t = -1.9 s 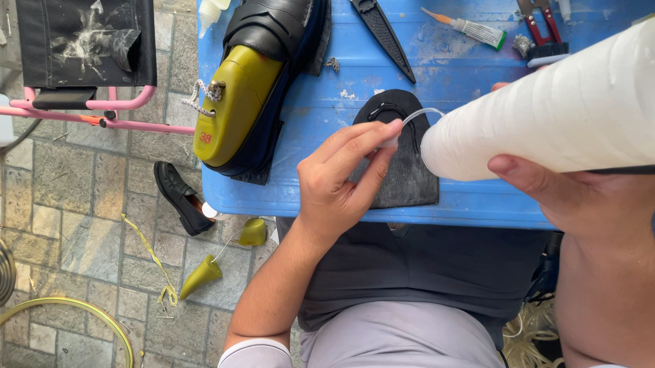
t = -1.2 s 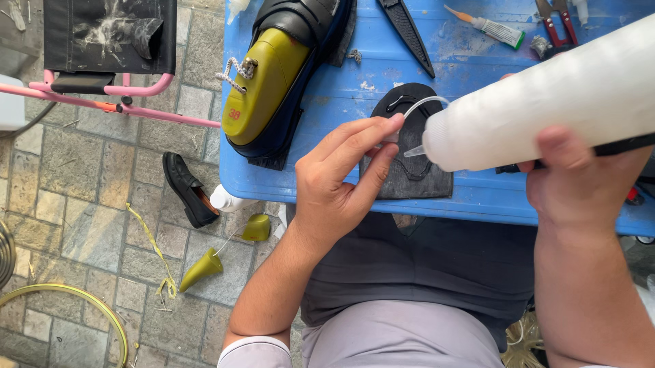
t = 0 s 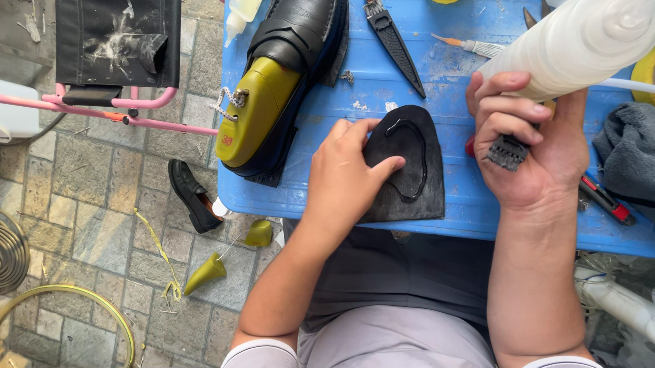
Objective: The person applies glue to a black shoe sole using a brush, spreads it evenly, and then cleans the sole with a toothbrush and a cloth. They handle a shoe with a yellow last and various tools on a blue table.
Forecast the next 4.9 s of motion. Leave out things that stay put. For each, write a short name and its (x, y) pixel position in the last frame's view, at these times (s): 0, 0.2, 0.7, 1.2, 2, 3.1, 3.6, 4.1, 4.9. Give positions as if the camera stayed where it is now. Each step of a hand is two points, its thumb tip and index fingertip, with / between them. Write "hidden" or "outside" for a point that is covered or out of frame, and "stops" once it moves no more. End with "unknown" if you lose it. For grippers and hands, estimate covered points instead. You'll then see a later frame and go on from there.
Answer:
large white glue squeeze bottle: (568, 49) (561, 50) (553, 55) stops
black rubber sole piece: (405, 166) (401, 166) (412, 208) (382, 197) (404, 215) (402, 205) (402, 202) (399, 191) (394, 175)
black plastic glue brush: (520, 138) (522, 151) (522, 203) (525, 191) (427, 113) (521, 168) (524, 162) (551, 166) (555, 188)
left hand: (398, 164)/(377, 128) (396, 156)/(393, 129) (377, 193)/(411, 187) (294, 174)/(394, 152) (378, 219)/(413, 180) (368, 209)/(402, 176) (363, 210)/(397, 172) (359, 203)/(395, 167) (355, 189)/(388, 156)
right hand: (582, 55)/(490, 77) (614, 69)/(482, 92) (468, 205)/(459, 183) (594, 149)/(529, 165) (405, 145)/(408, 113) (508, 166)/(543, 157) (503, 159)/(536, 151) (548, 158)/(579, 156) (544, 179)/(575, 185)

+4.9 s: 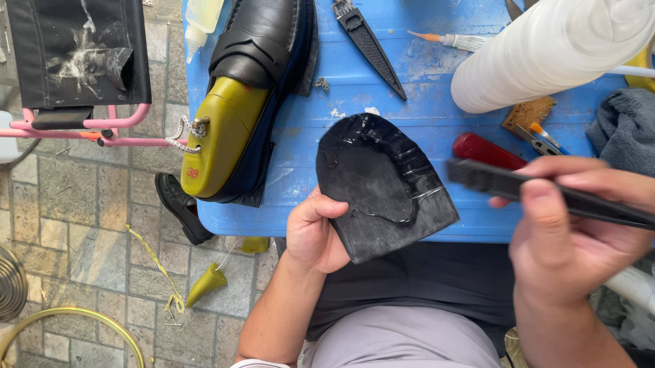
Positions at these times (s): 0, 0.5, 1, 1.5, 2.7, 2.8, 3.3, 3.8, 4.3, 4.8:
black rubber sole piece: (381, 187) (372, 177) (370, 182) (370, 173) (369, 165) (371, 167) (372, 166) (368, 167) (366, 162) (367, 152)
black plastic glue brush: (553, 194) (553, 200) (543, 206) (513, 225) (519, 228) (535, 227) (565, 222) (545, 237) (559, 227) (518, 241)
left hand: (341, 204)/(374, 165) (336, 201)/(363, 158) (335, 210)/(361, 168) (332, 199)/(357, 160) (312, 168)/(354, 144) (308, 165)/(360, 139) (294, 160)/(356, 131) (287, 160)/(348, 131) (284, 157)/(347, 126) (287, 147)/(352, 117)
right hand: (540, 186)/(575, 191) (536, 192)/(568, 193) (530, 198)/(567, 195) (499, 214)/(544, 212) (494, 222)/(516, 214) (516, 225)/(528, 212) (553, 234)/(569, 223) (525, 229)/(534, 218) (546, 231)/(560, 215) (526, 251)/(502, 222)

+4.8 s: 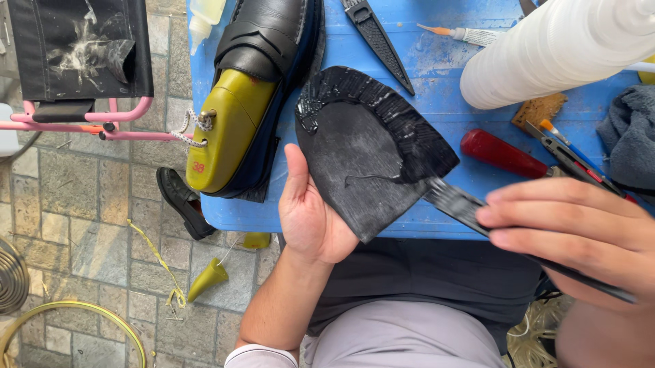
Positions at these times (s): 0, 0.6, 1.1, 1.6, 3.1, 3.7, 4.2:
large white glue squeeze bottle: (555, 49) (555, 49) (555, 49) (555, 49) (555, 49) (555, 49) (580, 33)
black rubber sole piece: (370, 150) (378, 149) (371, 141) (369, 146) (401, 202) (356, 179) (352, 178)
black plastic glue brush: (524, 241) (511, 227) (479, 247) (543, 248) (541, 158) (543, 166) (502, 138)
left hand: (289, 145)/(356, 115) (297, 144)/(369, 115) (292, 141)/(352, 111) (288, 144)/(348, 115) (326, 170)/(403, 170) (274, 170)/(334, 120) (284, 173)/(331, 135)
right hand: (532, 251)/(508, 223) (490, 222)/(499, 208) (475, 245)/(460, 232) (519, 245)/(523, 233) (489, 189)/(467, 162) (599, 115)/(560, 138) (609, 57)/(501, 49)

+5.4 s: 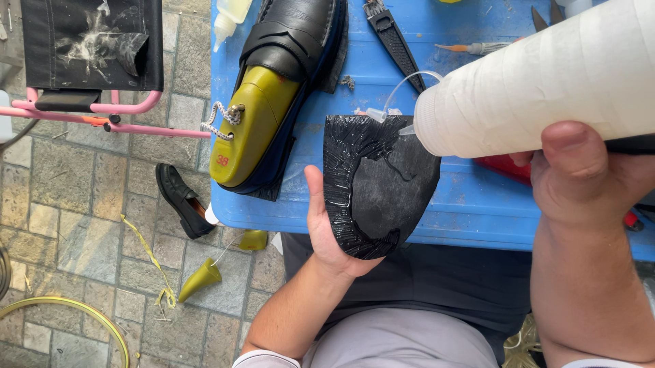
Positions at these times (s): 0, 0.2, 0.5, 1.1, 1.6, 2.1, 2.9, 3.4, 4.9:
large white glue squeeze bottle: (542, 90) (547, 87) (554, 114) (545, 164) (521, 197) (532, 120) (520, 55) (529, 55) (530, 59)
black rubber sole piece: (379, 182) (377, 180) (377, 175) (376, 165) (373, 158) (380, 172) (361, 189) (360, 196) (398, 214)
black plastic glue brush: (629, 146) (633, 151) hidden hidden hidden hidden (487, 144) (492, 146) (544, 149)
left hand: (308, 166)/(383, 142) (307, 164)/(381, 139) (305, 158)/(377, 137) (306, 151)/(376, 129) (302, 149)/(381, 125) (309, 156)/(381, 136) (291, 176)/(346, 145) (294, 177)/(354, 155) (335, 198)/(392, 176)
right hand: (546, 129)/(572, 73) (555, 132)/(577, 74) (599, 160)/(569, 99) (590, 205)/(568, 132) (563, 241)/(586, 137) (609, 172)/(566, 91) (539, 63)/(475, 68) (540, 71)/(444, 95) (545, 137)/(555, 132)

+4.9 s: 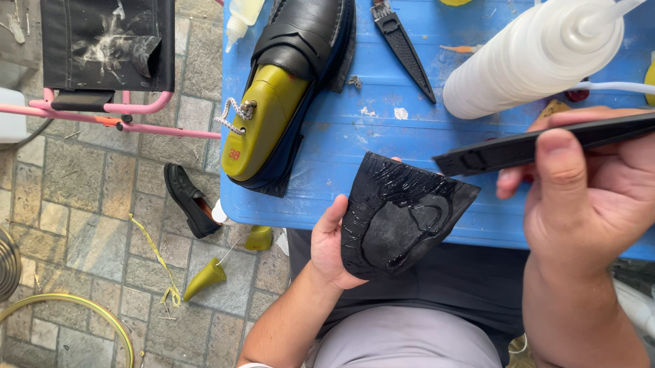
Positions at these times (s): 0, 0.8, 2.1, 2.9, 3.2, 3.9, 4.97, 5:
black rubber sole piece: (401, 213) (405, 210) (405, 207) (408, 203) (410, 202) (412, 190) (397, 177) (395, 175)
black plastic glue brush: (542, 145) (546, 139) (560, 185) (594, 167) (592, 176) (594, 178) (575, 189) (577, 192)
left hand: (339, 196)/(395, 175) (344, 190)/(397, 178) (339, 179)/(415, 168) (342, 177)/(416, 167) (342, 176)/(417, 165) (343, 169)/(416, 154) (335, 170)/(390, 151) (334, 170)/(389, 151)
right hand: (543, 133)/(553, 128) (537, 136)/(552, 135) (573, 176)/(583, 171) (608, 165)/(619, 159) (615, 170)/(624, 168) (614, 179)/(632, 175) (572, 186)/(597, 184) (578, 187)/(602, 186)

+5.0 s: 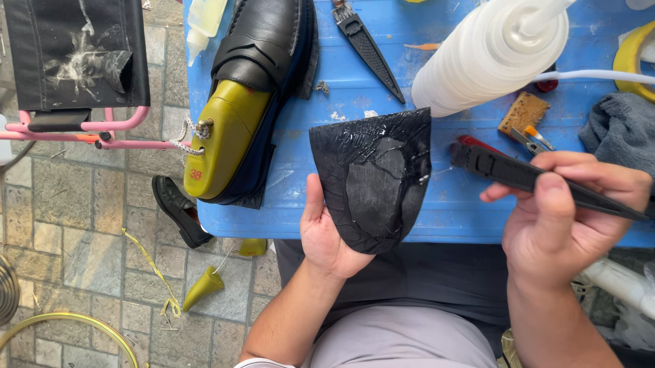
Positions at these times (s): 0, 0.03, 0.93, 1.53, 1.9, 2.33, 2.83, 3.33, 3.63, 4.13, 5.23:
black rubber sole piece: (374, 178) (372, 177) (366, 169) (357, 158) (359, 157) (354, 150) (364, 152) (370, 161) (361, 157) (351, 161) (380, 168)
black plastic glue brush: (548, 182) (549, 185) (542, 196) (470, 217) (482, 209) (463, 232) (499, 241) (459, 189) (466, 224) (427, 238) (436, 227)
left hand: (312, 175)/(365, 153) (310, 176)/(364, 152) (305, 174)/(355, 150) (296, 172)/(344, 144) (297, 169)/(349, 141) (294, 162)/(340, 133) (303, 160)/(355, 136) (311, 168)/(366, 143) (304, 173)/(358, 143) (304, 190)/(348, 149) (317, 175)/(371, 151)
right hand: (543, 179)/(568, 176) (549, 180)/(574, 177) (544, 193)/(567, 189) (476, 214)/(502, 202) (494, 202)/(518, 195) (465, 244)/(463, 225) (474, 240)/(493, 214) (442, 181)/(456, 166) (438, 211)/(455, 193) (408, 233)/(425, 215) (416, 225)/(420, 206)

